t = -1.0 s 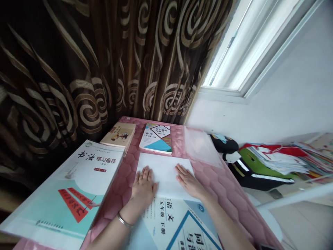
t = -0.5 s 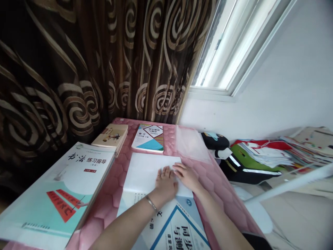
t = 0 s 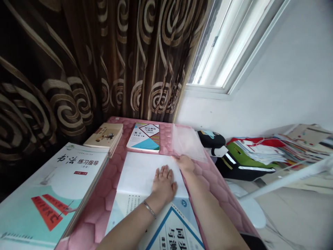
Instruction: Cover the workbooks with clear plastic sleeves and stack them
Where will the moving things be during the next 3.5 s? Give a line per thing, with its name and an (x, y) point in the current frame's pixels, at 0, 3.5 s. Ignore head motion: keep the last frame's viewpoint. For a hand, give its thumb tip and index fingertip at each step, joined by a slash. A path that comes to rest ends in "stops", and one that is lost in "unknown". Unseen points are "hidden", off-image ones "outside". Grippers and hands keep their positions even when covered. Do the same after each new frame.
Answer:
clear plastic book sleeve: (151, 174) (144, 167)
left hand: (176, 182)/(171, 170) (133, 150)/(132, 147)
right hand: (173, 156)/(178, 160) (189, 242)/(183, 233)

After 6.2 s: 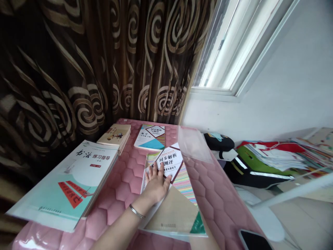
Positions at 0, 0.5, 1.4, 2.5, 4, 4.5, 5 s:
tan and white Chinese workbook: (171, 191) (170, 196) (169, 195) (163, 194) (162, 195) (161, 194) (160, 194)
clear plastic book sleeve: (171, 191) (170, 196) (169, 195) (163, 194) (162, 195) (161, 194) (160, 194)
left hand: (171, 176)/(161, 163) (164, 178)/(160, 168) (143, 174)/(148, 167) (141, 170)/(141, 162) (174, 176)/(174, 165) (155, 165)/(153, 156) (157, 207)/(157, 188)

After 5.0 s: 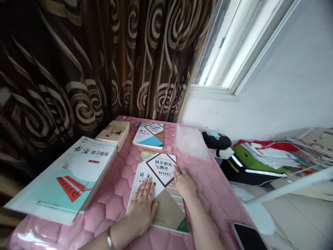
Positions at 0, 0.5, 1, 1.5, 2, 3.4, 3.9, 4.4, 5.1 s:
tan and white Chinese workbook: (158, 190) (158, 190) (158, 190) (158, 190) (158, 190) (160, 189) (167, 172) (153, 182) (153, 187)
clear plastic book sleeve: (158, 190) (158, 190) (158, 190) (158, 190) (158, 190) (160, 189) (166, 172) (153, 182) (153, 187)
left hand: (155, 202)/(155, 184) (148, 202)/(148, 184) (160, 189)/(156, 174) (153, 161)/(150, 153) (145, 203)/(146, 185) (145, 202)/(146, 184) (143, 190)/(142, 174) (119, 169)/(121, 162) (129, 167)/(132, 162)
right hand: (175, 173)/(174, 166) (148, 194)/(148, 178) (164, 198)/(168, 184) (165, 197)/(170, 183) (161, 201)/(163, 185) (173, 187)/(169, 185) (178, 164)/(177, 162) (170, 201)/(162, 194) (166, 218)/(162, 206)

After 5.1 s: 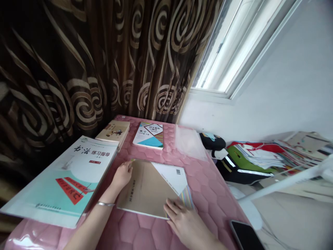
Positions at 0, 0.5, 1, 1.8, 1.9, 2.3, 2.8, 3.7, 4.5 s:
tan and white Chinese workbook: (155, 187) (156, 190) (158, 191) (158, 192) (157, 192) (155, 187) (154, 188) (157, 188) (161, 191)
clear plastic book sleeve: (155, 187) (156, 178) (154, 142) (154, 150) (154, 151) stops
left hand: (130, 168)/(133, 162) (126, 162)/(130, 161) (132, 169)/(135, 163) (132, 169)/(135, 162) (132, 169)/(135, 162) (132, 169)/(136, 162) (132, 169)/(135, 162) (135, 163)/(134, 168) (139, 144)/(138, 146)
right hand: (168, 218)/(164, 206) (185, 196)/(180, 201) (176, 132)/(173, 133) (158, 157)/(156, 153) (155, 185)/(153, 174) (165, 219)/(158, 201) (165, 215)/(159, 204) (163, 166)/(162, 161) (149, 177)/(148, 166)

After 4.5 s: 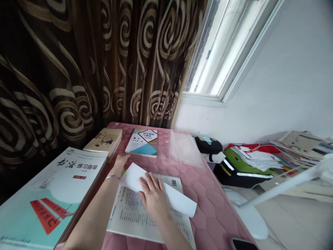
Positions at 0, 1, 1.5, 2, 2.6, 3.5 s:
clear plastic book sleeve: (148, 161) (147, 163) (147, 164) (150, 162) (151, 163) (152, 167)
left hand: (131, 154)/(130, 155) (127, 174)/(127, 165) (127, 173)/(128, 167) (126, 172)/(125, 167) (126, 172)/(124, 166) (128, 180)/(136, 179)
right hand: (140, 192)/(139, 179) (138, 195)/(134, 184) (146, 186)/(143, 179) (174, 173)/(177, 169) (179, 173)/(180, 176) (177, 176)/(181, 185)

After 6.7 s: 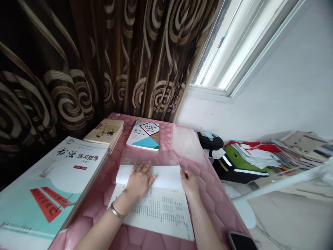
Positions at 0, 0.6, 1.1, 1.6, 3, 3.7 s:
left hand: (154, 176)/(153, 167) (122, 163)/(121, 162) (122, 163)/(122, 167) (124, 161)/(123, 164) (123, 165)/(122, 171) (124, 163)/(122, 171)

